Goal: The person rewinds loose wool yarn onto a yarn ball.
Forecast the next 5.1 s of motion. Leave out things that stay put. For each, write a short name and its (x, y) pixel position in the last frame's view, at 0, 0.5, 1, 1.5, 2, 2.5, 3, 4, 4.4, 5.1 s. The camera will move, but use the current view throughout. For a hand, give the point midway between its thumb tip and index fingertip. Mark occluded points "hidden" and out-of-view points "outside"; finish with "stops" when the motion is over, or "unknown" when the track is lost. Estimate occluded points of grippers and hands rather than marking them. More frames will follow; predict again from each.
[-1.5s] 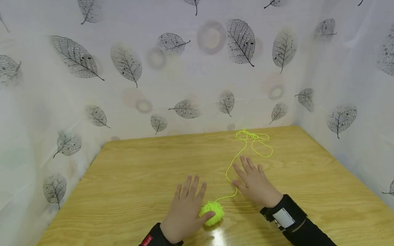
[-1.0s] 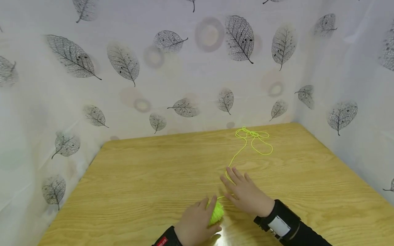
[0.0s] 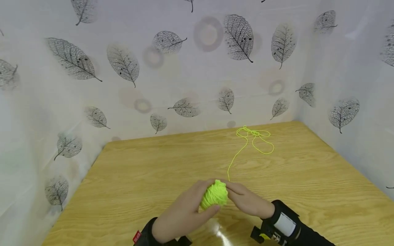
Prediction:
neon yellow yarn ball: (214, 195) (194, 170) (189, 164) (203, 176) (222, 206) (218, 190) (210, 174) (222, 197) (225, 203) (210, 173)
left hand: (220, 194) (198, 167) (191, 164) (206, 175) (224, 202) (215, 187) (208, 173) (223, 195) (223, 198) (209, 172)
right hand: (215, 184) (215, 198) (212, 214) (227, 205) (237, 185) (220, 188) (212, 208) (236, 185) (229, 179) (212, 204)

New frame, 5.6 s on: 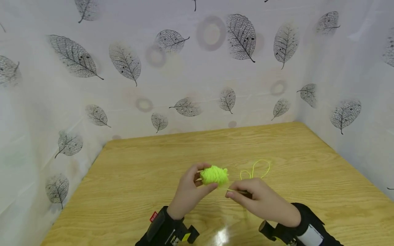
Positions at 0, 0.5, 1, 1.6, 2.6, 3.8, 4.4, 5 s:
neon yellow yarn ball: (214, 176) (227, 193) (224, 185) (212, 173) (229, 198) (215, 178) (231, 202) (224, 185)
left hand: (215, 175) (226, 190) (221, 183) (212, 172) (227, 194) (215, 176) (229, 197) (218, 181)
right hand: (229, 198) (239, 174) (227, 181) (215, 201) (234, 178) (227, 195) (230, 179) (225, 187)

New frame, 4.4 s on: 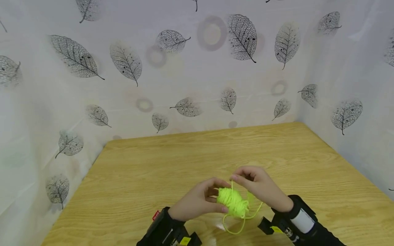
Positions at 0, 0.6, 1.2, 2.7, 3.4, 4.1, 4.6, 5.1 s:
neon yellow yarn ball: (232, 202) (225, 186) (219, 177) (199, 165) (185, 154) (213, 187) (222, 212) (213, 195)
left hand: (230, 198) (219, 181) (215, 174) (193, 164) (183, 157) (211, 187) (218, 207) (204, 190)
right hand: (232, 180) (226, 188) (217, 206) (232, 177) (225, 206) (245, 180) (245, 168) (231, 176)

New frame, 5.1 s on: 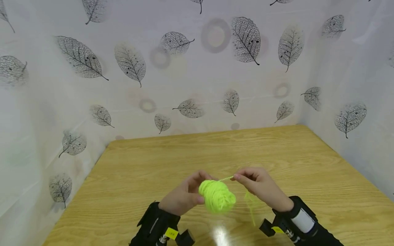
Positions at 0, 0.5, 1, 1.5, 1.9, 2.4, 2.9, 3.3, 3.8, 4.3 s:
neon yellow yarn ball: (217, 196) (210, 169) (210, 168) (221, 185) (230, 202) (220, 182) (210, 168) (208, 170) (219, 188) (229, 206)
left hand: (208, 191) (204, 170) (207, 169) (219, 185) (225, 198) (213, 181) (207, 169) (207, 171) (218, 187) (224, 202)
right hand: (234, 178) (224, 198) (226, 205) (242, 187) (246, 174) (229, 186) (223, 199) (230, 194) (242, 182) (245, 172)

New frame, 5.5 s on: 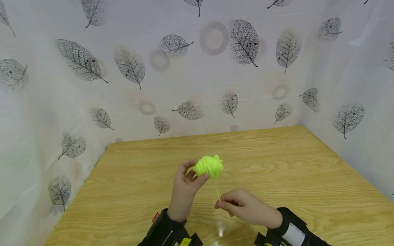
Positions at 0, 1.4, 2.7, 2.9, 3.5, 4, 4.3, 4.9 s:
neon yellow yarn ball: (208, 167) (227, 196) (216, 174) (213, 171) (212, 173) (224, 190) (233, 206) (220, 184)
left hand: (203, 169) (224, 193) (209, 173) (206, 168) (209, 170) (223, 184) (229, 197) (213, 178)
right hand: (217, 209) (237, 194) (220, 204) (222, 209) (232, 208) (245, 190) (247, 179) (229, 185)

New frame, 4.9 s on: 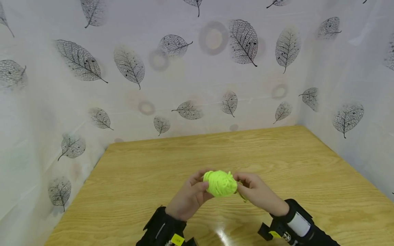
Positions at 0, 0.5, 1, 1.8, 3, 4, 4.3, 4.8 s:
neon yellow yarn ball: (220, 184) (205, 164) (201, 163) (219, 185) (218, 176) (220, 182) (223, 191) (231, 200)
left hand: (213, 178) (198, 163) (195, 163) (218, 180) (212, 172) (220, 178) (225, 186) (230, 193)
right hand: (229, 185) (223, 201) (225, 215) (241, 198) (224, 194) (228, 202) (234, 201) (237, 192)

